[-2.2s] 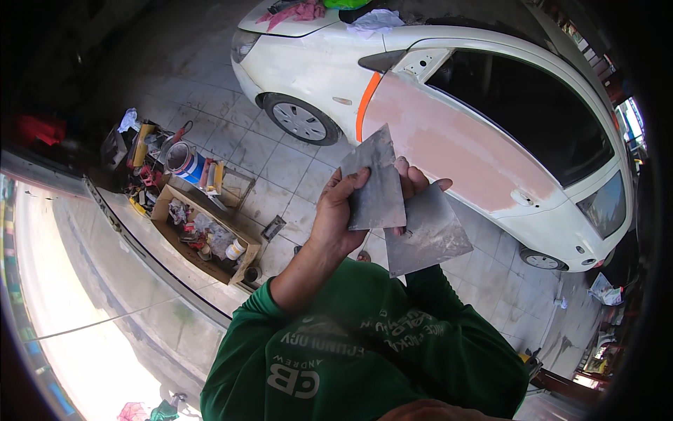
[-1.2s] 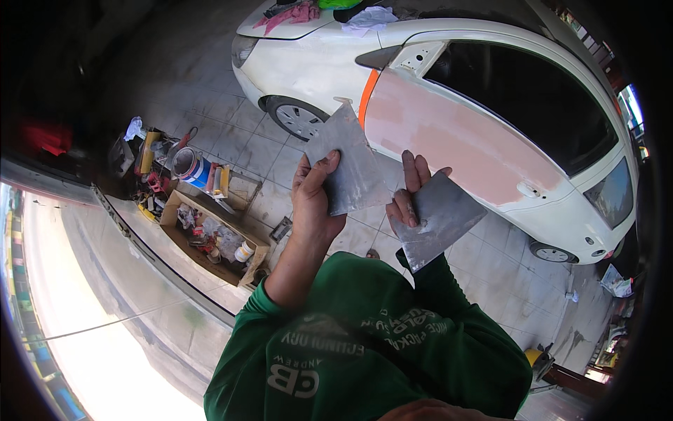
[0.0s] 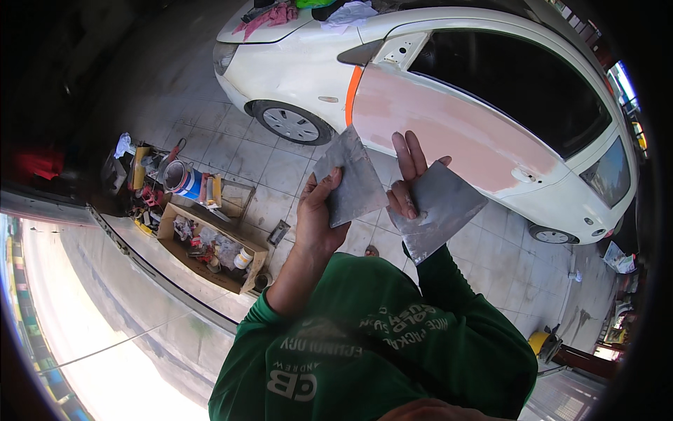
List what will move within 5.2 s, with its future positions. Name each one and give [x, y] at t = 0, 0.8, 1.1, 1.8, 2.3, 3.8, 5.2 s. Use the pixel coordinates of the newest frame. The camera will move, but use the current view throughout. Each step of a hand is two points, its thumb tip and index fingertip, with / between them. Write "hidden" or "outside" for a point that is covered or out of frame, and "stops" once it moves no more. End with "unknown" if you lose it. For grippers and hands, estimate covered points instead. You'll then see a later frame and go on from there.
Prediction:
grey metal putty spreader: [350, 178] [360, 185] [327, 186] [343, 204] [341, 201] [334, 214] [358, 242]
grey metal putty spreader: [436, 210] [429, 227] [432, 233] [412, 230] [409, 230] [406, 228] [419, 217]
left hand: [336, 170]/[340, 156] [346, 178]/[356, 162] [316, 177]/[316, 162] [335, 195]/[331, 177] [338, 199]/[329, 183] [334, 216]/[321, 206] [355, 240]/[353, 222]
right hand: [457, 164]/[410, 134] [435, 176]/[380, 164] [449, 179]/[391, 163] [431, 186]/[381, 165] [427, 183]/[381, 168] [413, 174]/[369, 181] [419, 160]/[364, 163]

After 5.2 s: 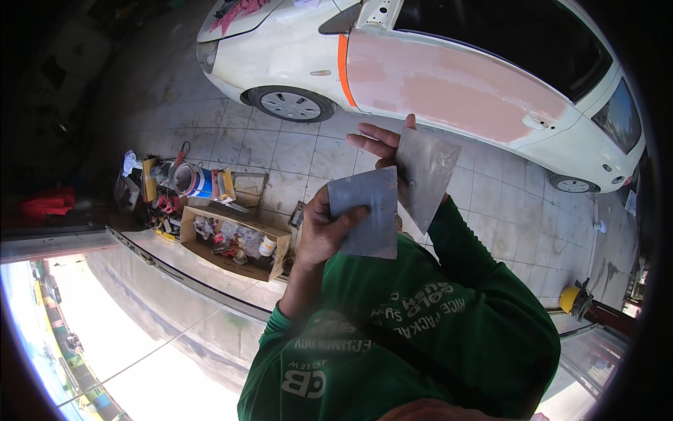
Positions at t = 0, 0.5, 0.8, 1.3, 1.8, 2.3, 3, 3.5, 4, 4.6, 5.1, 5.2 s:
grey metal putty spreader: [365, 212] [385, 205] [381, 175] [283, 154] [300, 163] [327, 189] [308, 187] [263, 173] [291, 180] [351, 218] [286, 219] [295, 219]
grey metal putty spreader: [426, 176] [433, 177] [406, 170] [373, 162] [359, 157] [364, 166] [346, 186] [328, 170] [340, 166] [329, 182] [337, 220] [331, 210]
left hand: [361, 209]/[357, 191] [380, 201]/[374, 179] [373, 176]/[363, 154] [271, 162]/[277, 145] [320, 173]/[313, 159] [345, 191]/[341, 174] [280, 194]/[325, 178] [269, 184]/[272, 164] [307, 189]/[311, 182] [320, 197]/[337, 195] [282, 227]/[282, 220] [271, 227]/[270, 224]
right hand: [416, 115]/[358, 128] [436, 118]/[362, 114] [404, 136]/[378, 149] [390, 147]/[380, 144] [368, 138]/[364, 131] [368, 148]/[365, 141] [351, 171]/[346, 171] [339, 163]/[331, 155] [341, 164]/[336, 160] [328, 170]/[325, 165] [323, 197]/[324, 198] [325, 191]/[326, 192]

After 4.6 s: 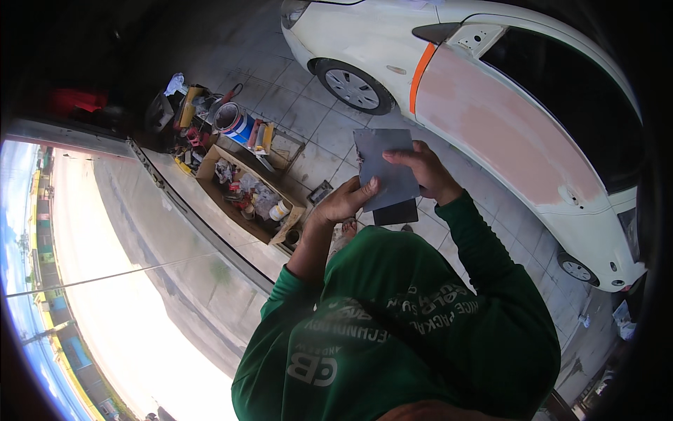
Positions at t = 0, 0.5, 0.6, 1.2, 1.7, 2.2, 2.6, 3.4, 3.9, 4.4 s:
grey metal putty spreader: [392, 208] [322, 189] [331, 192] [384, 214] [389, 231] [500, 283] [387, 254] [374, 201] [457, 200] [409, 190]
grey metal putty spreader: [386, 167] [375, 207] [373, 195] [377, 224] [374, 229] [502, 279] [383, 256] [365, 193] [450, 204] [412, 230]
left hand: [374, 177]/[384, 183] [315, 194]/[319, 188] [303, 191]/[302, 188] [330, 172]/[366, 185] [353, 173]/[398, 162] [411, 366]/[450, 349] [375, 248]/[395, 248] [370, 117]/[419, 120] [385, 228]/[404, 219] [395, 173]/[403, 172]
right hand: [391, 156]/[388, 150] [371, 180]/[369, 182] [376, 175]/[374, 177] [385, 224]/[379, 215] [382, 243]/[379, 224] [510, 295]/[504, 264] [403, 267]/[384, 244] [372, 209]/[388, 180] [453, 212]/[447, 201] [432, 235]/[439, 200]

